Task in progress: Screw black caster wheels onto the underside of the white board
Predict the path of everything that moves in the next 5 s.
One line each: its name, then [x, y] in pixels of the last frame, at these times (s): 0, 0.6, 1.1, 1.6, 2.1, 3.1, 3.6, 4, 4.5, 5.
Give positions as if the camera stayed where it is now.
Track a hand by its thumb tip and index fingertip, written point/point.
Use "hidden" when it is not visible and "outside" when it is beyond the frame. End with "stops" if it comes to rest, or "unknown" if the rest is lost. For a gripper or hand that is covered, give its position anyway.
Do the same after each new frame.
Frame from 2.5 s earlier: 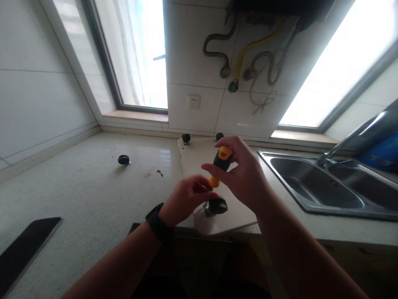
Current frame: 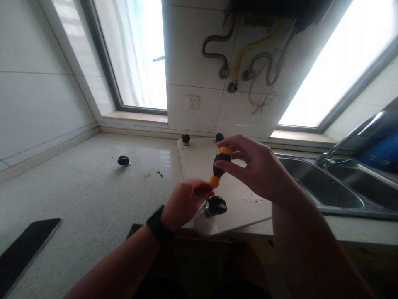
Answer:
left hand: [214, 193]/[216, 190] [218, 193]/[216, 192] [219, 196]/[216, 190] [218, 193]/[217, 191] [216, 191]/[217, 190] [219, 187]/[219, 183] [219, 182]/[219, 187] [219, 185]/[224, 186] [226, 187]/[223, 183] [225, 191]/[222, 177]
right hand: [217, 164]/[216, 147] [210, 164]/[206, 145] [201, 165]/[222, 152] [202, 164]/[221, 151] [208, 170]/[218, 151] [214, 169]/[198, 148] [205, 170]/[207, 155] [213, 174]/[207, 161] [222, 177]/[205, 155] [207, 169]/[213, 153]

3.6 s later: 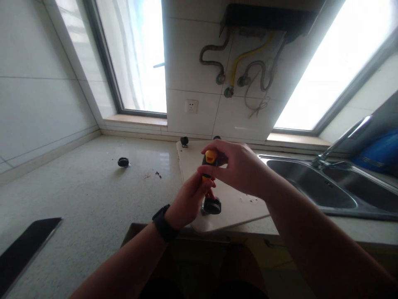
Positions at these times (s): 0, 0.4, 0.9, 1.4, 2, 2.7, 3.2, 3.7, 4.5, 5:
orange and black screwdriver: [208, 176] [209, 176] [212, 178] [210, 178] [209, 178] [202, 178] [201, 177] [204, 177] [200, 175] [199, 173]
left hand: [213, 180]/[213, 185] [213, 182]/[218, 184] [219, 185]/[218, 181] [219, 188]/[217, 176] [218, 186]/[218, 186] [183, 175]/[185, 175] [187, 198]/[186, 224] [188, 198]/[186, 224] [187, 197]/[186, 224] [187, 196]/[185, 221]
right hand: [199, 168]/[202, 154] [207, 172]/[202, 160] [214, 174]/[200, 154] [202, 167]/[208, 153] [199, 160]/[215, 159] [206, 166]/[197, 153] [205, 166]/[201, 151] [199, 163]/[216, 155] [196, 166]/[203, 152] [191, 162]/[207, 153]

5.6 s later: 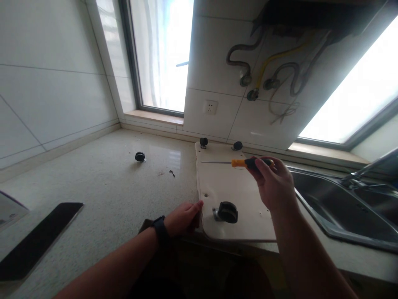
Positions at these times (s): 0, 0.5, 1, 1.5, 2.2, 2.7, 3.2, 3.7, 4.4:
orange and black screwdriver: [239, 164] [235, 170] [233, 173] [234, 174] [233, 174] [232, 175] stops
small dark screw: hidden hidden hidden hidden hidden hidden [185, 171] [194, 174] [194, 174]
left hand: [201, 200]/[198, 225] [171, 178]/[174, 177] [172, 175]/[175, 174] [171, 175]/[172, 176] [173, 174]/[173, 175] [179, 172]/[176, 174] [185, 173]/[183, 171] [192, 176]/[190, 172] [194, 175]/[190, 172]
right hand: [256, 159]/[263, 158] [253, 168]/[254, 170] [254, 170]/[254, 170] [253, 171]/[254, 172] [253, 171]/[254, 172] [252, 171]/[253, 172] [252, 172]/[252, 173] [251, 173]/[251, 174] [251, 175]/[253, 175]

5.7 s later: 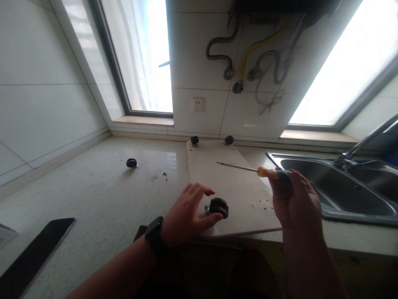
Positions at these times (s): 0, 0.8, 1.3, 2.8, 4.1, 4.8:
orange and black screwdriver: [263, 172] [269, 183] [263, 181] [191, 169] [179, 171] [177, 173]
black caster wheel: [218, 208] [212, 212] [199, 209] [165, 196] [165, 194] [169, 198]
small dark screw: [219, 163] [220, 178] [213, 184] [168, 197] hidden hidden
left hand: [221, 216]/[214, 198] [214, 228]/[221, 210] [199, 223]/[209, 211] [159, 206]/[168, 200] [172, 194]/[178, 184] [182, 187]/[182, 188]
right hand: [293, 171]/[292, 172] [302, 180]/[302, 179] [291, 175]/[300, 171] [193, 160]/[201, 149] [173, 165]/[177, 144] [174, 158]/[162, 138]

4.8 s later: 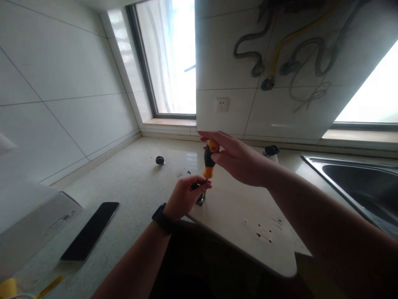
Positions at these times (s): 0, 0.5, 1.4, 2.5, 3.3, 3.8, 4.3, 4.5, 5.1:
right hand: [209, 155]/[197, 137] [210, 156]/[200, 139] [200, 165]/[203, 142] [213, 159]/[201, 140] [205, 164]/[204, 144] [206, 158]/[199, 139] [198, 157]/[215, 148] [211, 160]/[196, 144] [202, 160]/[209, 148]

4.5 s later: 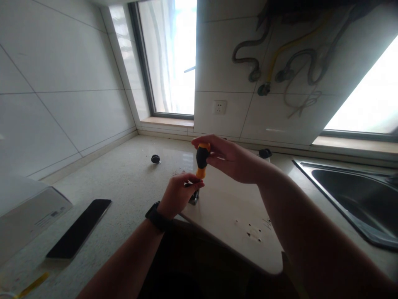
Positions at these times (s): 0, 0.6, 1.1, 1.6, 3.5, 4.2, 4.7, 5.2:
orange and black screwdriver: [201, 170] [203, 170] [203, 171] [204, 170] [283, 209] [298, 229] [330, 275] hidden
white board with casters: [234, 199] [234, 199] [234, 199] [234, 199] [233, 197] [237, 197] [262, 199] [268, 194]
black caster wheel: [193, 194] [193, 194] [193, 194] [193, 194] [184, 188] [183, 179] [204, 165] [213, 159]
left hand: [204, 183]/[202, 183] [207, 184]/[204, 184] [206, 183]/[207, 183] [206, 182]/[208, 183] [192, 226]/[190, 243] [192, 211]/[195, 232] [202, 187]/[203, 201] [205, 177]/[206, 191]
right hand: [206, 159]/[193, 142] [199, 159]/[205, 147] [197, 159]/[196, 149] [198, 155]/[196, 140] [274, 181]/[269, 184] [280, 192]/[284, 201] [308, 223]/[309, 235] unknown

